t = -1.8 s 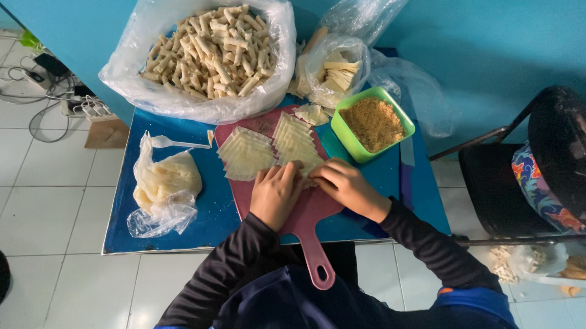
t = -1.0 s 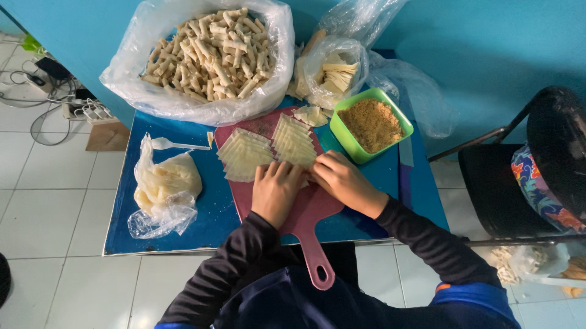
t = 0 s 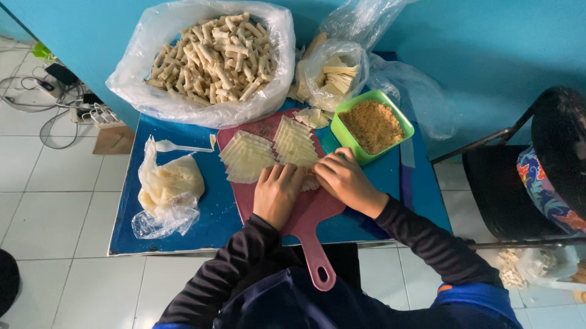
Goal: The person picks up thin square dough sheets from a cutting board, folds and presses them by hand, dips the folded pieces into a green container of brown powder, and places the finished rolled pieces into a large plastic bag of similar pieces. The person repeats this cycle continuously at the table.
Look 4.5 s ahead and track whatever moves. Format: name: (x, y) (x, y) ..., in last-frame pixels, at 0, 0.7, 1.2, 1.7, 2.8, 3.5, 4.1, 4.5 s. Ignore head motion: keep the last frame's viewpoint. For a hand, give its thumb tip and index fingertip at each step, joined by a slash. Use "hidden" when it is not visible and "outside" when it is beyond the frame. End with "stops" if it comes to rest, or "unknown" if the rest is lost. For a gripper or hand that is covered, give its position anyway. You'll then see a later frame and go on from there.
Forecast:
thin dough wrapper: (308, 175) (305, 170) (303, 159) (311, 144) hidden hidden hidden hidden
left hand: (300, 182)/(302, 170) (298, 171)/(297, 166) (291, 171)/(293, 152) (288, 169)/(283, 135) (304, 187)/(309, 172) (284, 185)/(277, 176) (290, 186)/(282, 185) (304, 187)/(288, 176)
right hand: (316, 176)/(313, 168) (316, 173)/(314, 165) (314, 166)/(311, 156) (312, 150)/(312, 140) (379, 116)/(374, 112) (361, 134)/(363, 131) (305, 179)/(300, 172) (312, 179)/(306, 171)

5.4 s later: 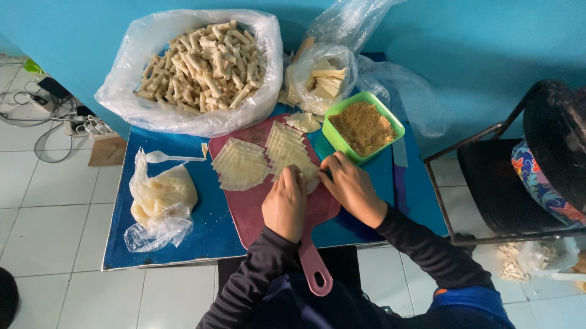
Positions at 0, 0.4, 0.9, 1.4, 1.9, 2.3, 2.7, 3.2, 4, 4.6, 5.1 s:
left hand: (302, 177)/(296, 175) (299, 187)/(292, 173) (298, 183)/(290, 179) (293, 195)/(290, 182) (294, 194)/(298, 185) (294, 175)/(288, 174) (302, 185)/(290, 173) (293, 180)/(292, 175) (299, 176)/(291, 175) (295, 175)/(289, 172) (293, 173)/(289, 172)
right hand: (320, 175)/(326, 169) (317, 176)/(322, 170) (306, 183)/(307, 175) (310, 187)/(302, 179) (314, 184)/(303, 179) (307, 187)/(303, 174) (303, 176)/(301, 170) stops

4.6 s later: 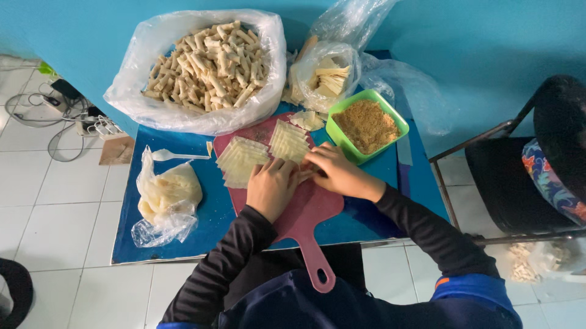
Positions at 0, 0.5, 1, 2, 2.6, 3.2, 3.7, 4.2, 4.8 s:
thin dough wrapper: (304, 173) (302, 173) (301, 173) (298, 159) (303, 147) hidden hidden hidden hidden
left hand: (299, 174)/(293, 171) (297, 172)/(293, 170) (296, 176)/(292, 169) (284, 172)/(286, 149) (282, 171)/(282, 148) (302, 183)/(304, 173) (298, 187)/(301, 177) (283, 184)/(275, 179) (286, 183)/(279, 181)
right hand: (311, 178)/(305, 165) (309, 174)/(308, 167) (308, 175)/(309, 167) (314, 167)/(305, 157) (303, 151)/(304, 143) (328, 98)/(332, 93) (368, 142)/(368, 138) (361, 135)/(365, 137) (298, 178)/(295, 172)

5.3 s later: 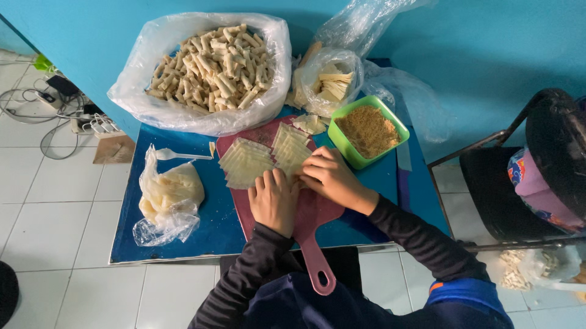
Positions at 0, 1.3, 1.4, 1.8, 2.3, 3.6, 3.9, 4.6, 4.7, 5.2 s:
left hand: (297, 183)/(280, 180) (291, 180)/(286, 176) (292, 175)/(287, 175) (298, 176)/(294, 177) (299, 179)/(294, 179) (289, 191)/(300, 179) (293, 184)/(295, 176) (294, 174)/(289, 170) (295, 178)/(290, 167) (295, 176)/(294, 169)
right hand: (303, 181)/(301, 173) (304, 175)/(304, 169) (307, 179)/(306, 170) (321, 176)/(320, 168) (316, 178)/(319, 171) (315, 182)/(305, 177) (317, 182)/(304, 175) (301, 178)/(302, 171) (304, 177)/(302, 169) (309, 176)/(306, 166)

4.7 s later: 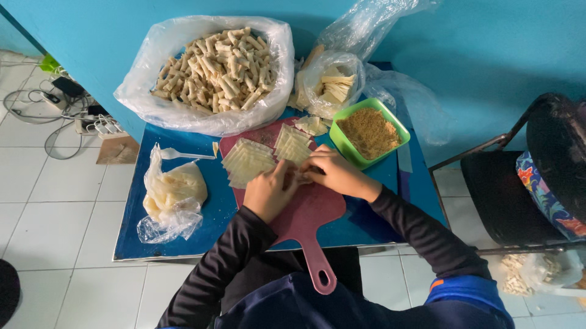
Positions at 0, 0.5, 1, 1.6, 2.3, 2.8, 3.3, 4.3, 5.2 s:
thin dough wrapper: (299, 175) (302, 175) (302, 173) (301, 172) (299, 161) (302, 148) hidden hidden hidden
left hand: (297, 179)/(291, 168) (296, 177)/(296, 170) (296, 175)/(294, 171) (294, 176)/(293, 164) (289, 171)/(289, 161) (290, 176)/(291, 167) (289, 177)/(290, 169) (275, 177)/(272, 163) (289, 181)/(273, 176)
right hand: (305, 178)/(304, 170) (310, 177)/(307, 167) (309, 177)/(306, 164) (306, 179)/(305, 169) (308, 163)/(306, 155) (303, 157)/(303, 147) (311, 93)/(313, 83) (358, 139)/(357, 136) (298, 177)/(296, 168)

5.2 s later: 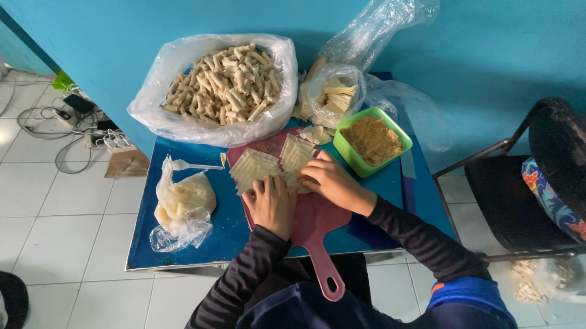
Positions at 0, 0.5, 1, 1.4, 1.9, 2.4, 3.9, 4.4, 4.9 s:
thin dough wrapper: (297, 177) (297, 177) (297, 177) (305, 177) (311, 177) (307, 179) stops
left hand: (294, 189)/(278, 184) (295, 188)/(276, 182) (291, 185)/(282, 180) (296, 184)/(294, 176) (305, 185)/(303, 178) (305, 186)/(299, 173) (298, 181)/(295, 177) (295, 181)/(295, 176) (293, 176)/(291, 174)
right hand: (303, 185)/(301, 176) (302, 184)/(304, 178) (305, 182)/(310, 176) (316, 177)/(315, 172) (320, 182)/(324, 175) (313, 184)/(309, 176) (309, 180)/(306, 170) (304, 178)/(307, 171) (302, 180)/(305, 172)

